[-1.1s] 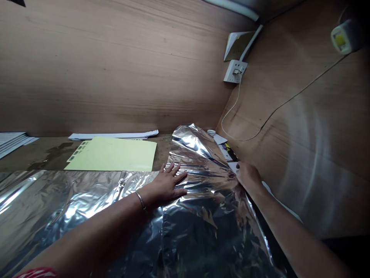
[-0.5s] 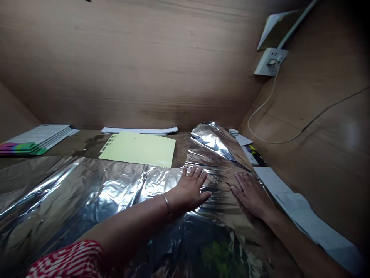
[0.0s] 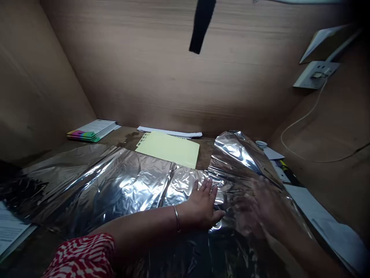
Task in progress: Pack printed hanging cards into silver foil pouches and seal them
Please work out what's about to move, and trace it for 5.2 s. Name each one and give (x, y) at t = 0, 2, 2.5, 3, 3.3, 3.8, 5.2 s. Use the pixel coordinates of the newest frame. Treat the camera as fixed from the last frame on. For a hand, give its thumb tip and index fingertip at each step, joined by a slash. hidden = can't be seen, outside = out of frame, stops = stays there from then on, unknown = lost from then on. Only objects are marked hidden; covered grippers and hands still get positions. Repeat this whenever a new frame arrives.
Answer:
silver foil sheet: (147, 205) (141, 198) (127, 201) (218, 225) (226, 244) (219, 237) (217, 225)
left hand: (228, 214)/(220, 188) (56, 155)/(52, 151) (59, 144)/(53, 148) (293, 212)/(284, 215) (294, 244)/(301, 232) outside/(284, 248) (307, 277)/(296, 241)

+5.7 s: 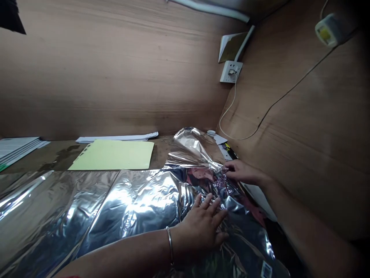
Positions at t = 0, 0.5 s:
right hand: (219, 169)/(222, 172) (234, 187)/(230, 188)

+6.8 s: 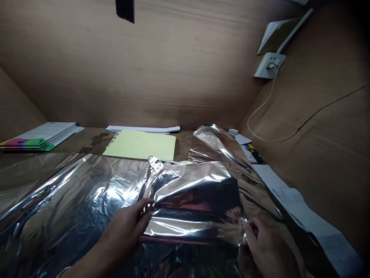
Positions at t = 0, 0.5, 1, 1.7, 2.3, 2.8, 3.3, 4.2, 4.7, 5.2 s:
silver foil sheet: (195, 202) (193, 203) (191, 204) (192, 202) (196, 205) (193, 211) (194, 206) (194, 197) (191, 195) (190, 196)
left hand: (150, 210)/(154, 201) (207, 226)/(211, 202) (207, 232)/(211, 203) (207, 231)/(210, 204) (145, 236)/(156, 222) outside (159, 232)/(172, 215) (156, 217)/(154, 225) (153, 210)/(155, 195) (190, 225)/(199, 205)
right hand: (247, 222)/(248, 232) (248, 221)/(248, 228) (215, 179)/(216, 167) (259, 228)/(260, 208) (205, 245)/(211, 213) (217, 255)/(204, 246) (230, 241)/(216, 232) (235, 229)/(232, 229) (228, 220)/(230, 231) (233, 218)/(236, 221)

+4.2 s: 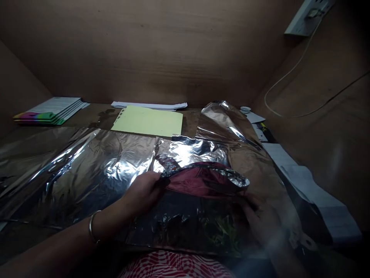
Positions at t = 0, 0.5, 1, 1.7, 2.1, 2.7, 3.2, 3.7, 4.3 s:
silver foil sheet: (201, 168) (199, 167) (197, 168) (201, 165) (201, 156) (200, 153) (199, 152) (194, 152) (191, 154)
left hand: (165, 183)/(164, 190) (163, 178)/(164, 166) (197, 191)/(206, 176) (167, 177)/(178, 167) (174, 165)/(171, 157) (187, 153)/(191, 140) (202, 159)/(199, 145) (181, 155)/(176, 141) (174, 148)/(168, 144)
right hand: (239, 197)/(235, 197) (233, 189)/(234, 198) (238, 188)/(240, 191) (230, 198)/(226, 170) (231, 162)/(226, 164) (227, 156)/(226, 161) (208, 157)/(211, 145) (216, 159)/(223, 147) (211, 162)/(213, 149)

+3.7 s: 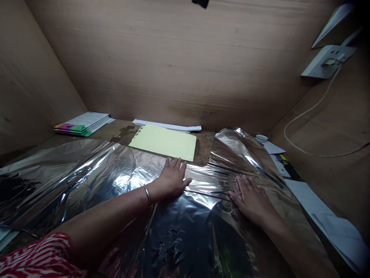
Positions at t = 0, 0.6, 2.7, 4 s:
silver foil sheet: (208, 180) (204, 182) (227, 230) (229, 216)
left hand: (193, 181)/(189, 165) (188, 173)/(181, 167) (205, 251)/(216, 251) (212, 240)/(229, 226)
right hand: (231, 192)/(239, 178) (225, 194)/(228, 179) (257, 273)/(240, 235) (224, 247)/(224, 217)

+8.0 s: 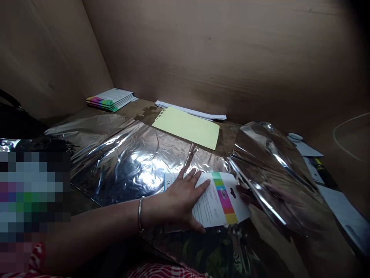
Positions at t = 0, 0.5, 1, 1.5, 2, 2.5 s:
silver foil sheet: hidden (268, 211) (266, 218) (250, 225) (244, 227) (236, 230)
printed hanging card with colorful stripe: (207, 201) (206, 201) (207, 201) (202, 201) (199, 207) (196, 197)
left hand: (202, 234)/(209, 180) (203, 234)/(214, 182) (200, 232)/(213, 182) (200, 235)/(213, 184) (199, 247)/(215, 188) (205, 245)/(220, 192)

